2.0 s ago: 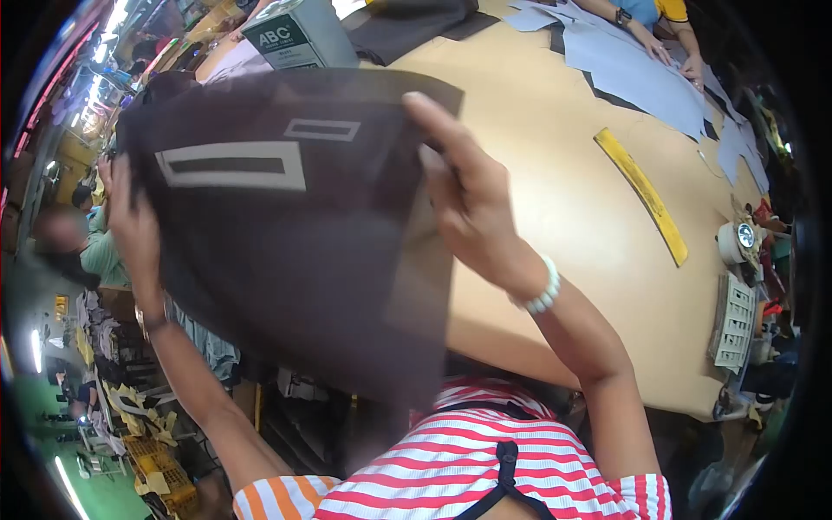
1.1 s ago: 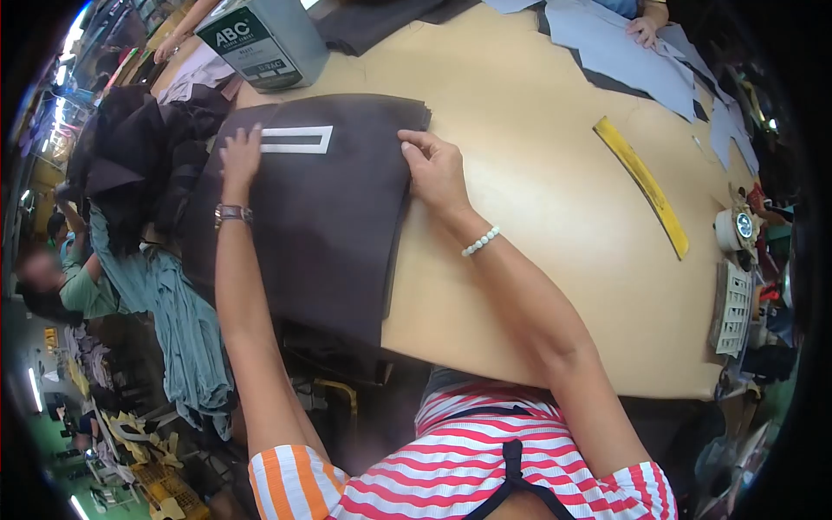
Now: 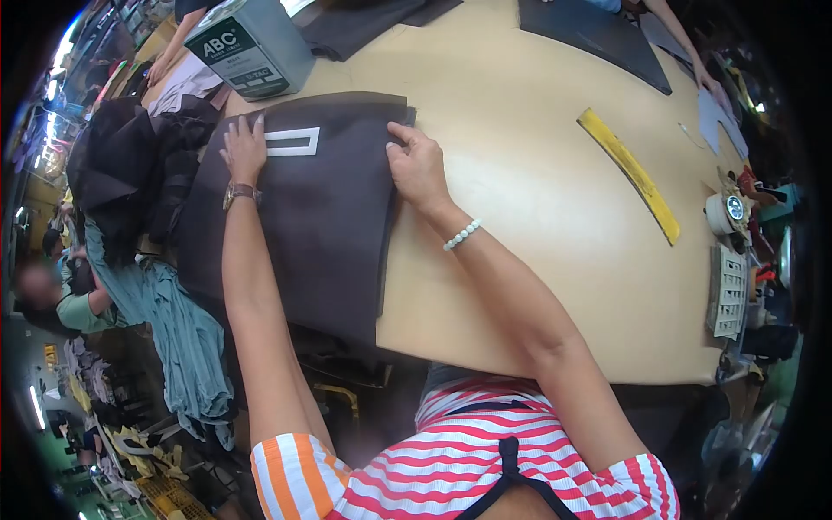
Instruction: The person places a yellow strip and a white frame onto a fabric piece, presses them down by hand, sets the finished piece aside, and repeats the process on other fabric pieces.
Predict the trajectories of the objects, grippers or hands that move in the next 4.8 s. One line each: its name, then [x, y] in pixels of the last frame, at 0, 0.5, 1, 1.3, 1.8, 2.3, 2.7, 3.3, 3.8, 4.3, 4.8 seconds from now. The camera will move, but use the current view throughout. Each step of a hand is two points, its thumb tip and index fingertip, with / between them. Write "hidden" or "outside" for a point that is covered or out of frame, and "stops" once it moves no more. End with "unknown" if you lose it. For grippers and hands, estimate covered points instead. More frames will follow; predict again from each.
dark hammer: hidden [402, 121] [416, 178] [406, 167] [369, 173] stops
dark rectangular fabric piece: hidden hidden hidden hidden [641, 446] [641, 446] [641, 446] [646, 451] [672, 430] [609, 248] [560, 246]
left hand: [261, 120]/[237, 116] [308, 124]/[262, 121] [317, 126]/[262, 123] [314, 127]/[262, 122] [298, 125]/[259, 117] [276, 124]/[249, 118] [279, 130]/[255, 115] unknown
right hand: [391, 147]/[390, 129] [392, 141]/[416, 104] [403, 138]/[422, 102] [388, 130]/[399, 94] [392, 235]/[403, 193] [660, 405]/[663, 409] [604, 400]/[636, 391] [641, 410]/[656, 426] [712, 428]/[713, 420] [569, 261]/[575, 242] [646, 250]/[655, 246]

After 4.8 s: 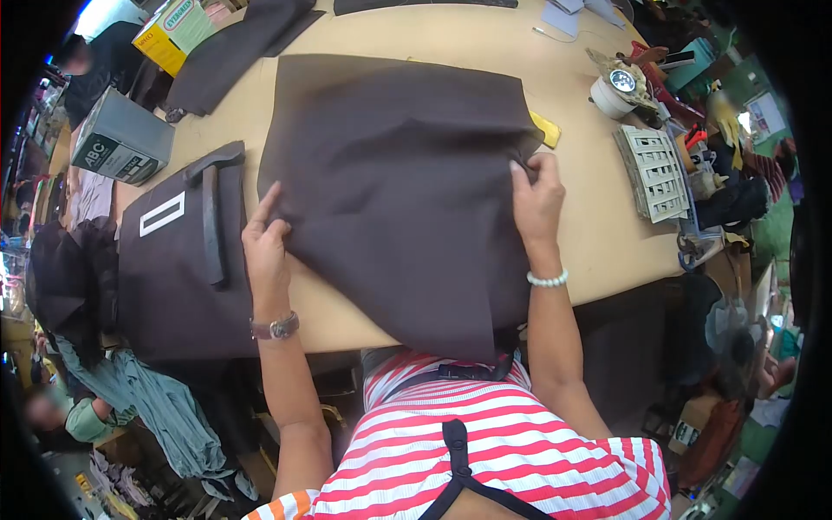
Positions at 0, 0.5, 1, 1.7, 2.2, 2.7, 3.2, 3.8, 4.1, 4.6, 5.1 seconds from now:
dark rectangular fabric piece: [400, 201] [437, 273] [446, 272] stops
yellow strip: [546, 131] [546, 131] [546, 131] [475, 90] [427, 250] [440, 238] [441, 202] [433, 203] [434, 203] [446, 199] [442, 200]
left hand: [285, 225]/[276, 185] [324, 363]/[324, 336] [462, 337]/[498, 283] [493, 339]/[505, 293] [494, 350]/[503, 301] [360, 286]/[345, 261] [358, 256]/[349, 232] stops
right hand: [509, 165]/[524, 156] [569, 312]/[573, 293] [581, 301]/[591, 289] [474, 84]/[480, 77] [469, 199]/[470, 178] [541, 231]/[552, 210] [537, 216]/[537, 202] stops

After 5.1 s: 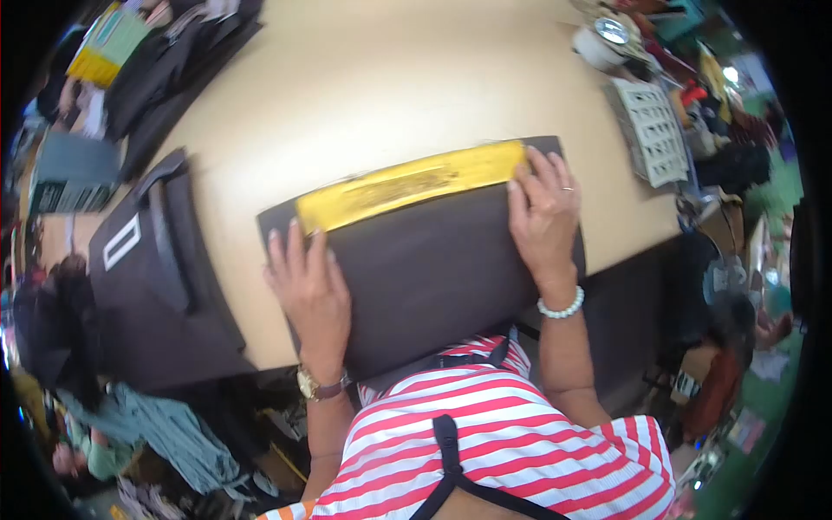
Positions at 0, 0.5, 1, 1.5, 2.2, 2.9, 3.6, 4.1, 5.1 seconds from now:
yellow strip: [411, 183] [408, 186] [415, 183] [402, 186] [430, 181] stops
left hand: [322, 257]/[314, 230] [323, 258]/[314, 226] [324, 258]/[316, 228] [325, 258]/[316, 225] [339, 246]/[354, 200] stops

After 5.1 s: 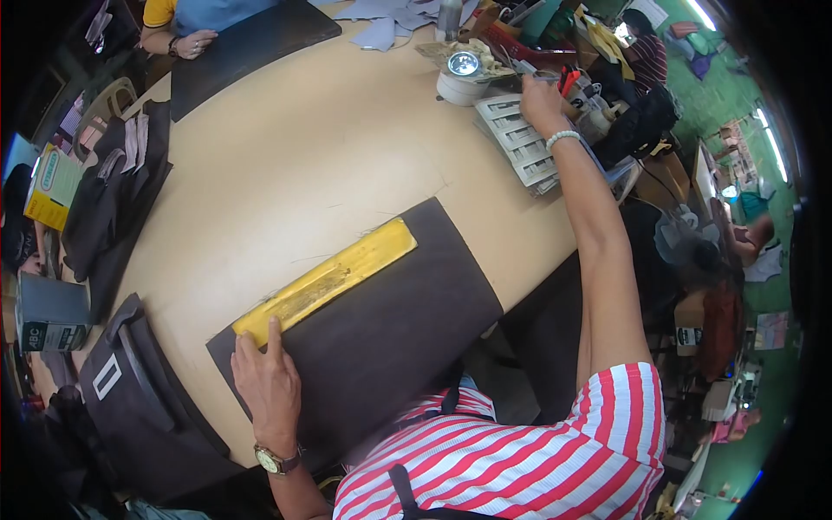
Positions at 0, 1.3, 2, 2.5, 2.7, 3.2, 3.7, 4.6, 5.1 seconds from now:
yellow strip: [325, 282] [312, 293] [302, 296] [311, 291] stops
white rectangular frame: hidden [392, 242] [332, 319] stops
left hand: [274, 353]/[270, 320] [263, 334]/[266, 318] [278, 353]/[263, 318] [279, 351]/[262, 318] [280, 350]/[262, 318] [280, 351]/[272, 326] [287, 373]/[291, 348] [282, 381]/[296, 351] [292, 388]/[289, 358]
right hand: [525, 92]/[527, 86] [459, 230]/[448, 207] [380, 283]/[379, 255] [385, 283]/[394, 253] [385, 283]/[394, 253] [387, 291]/[383, 281] [319, 355]/[294, 326] [343, 354]/[323, 322] [405, 282]/[396, 255]

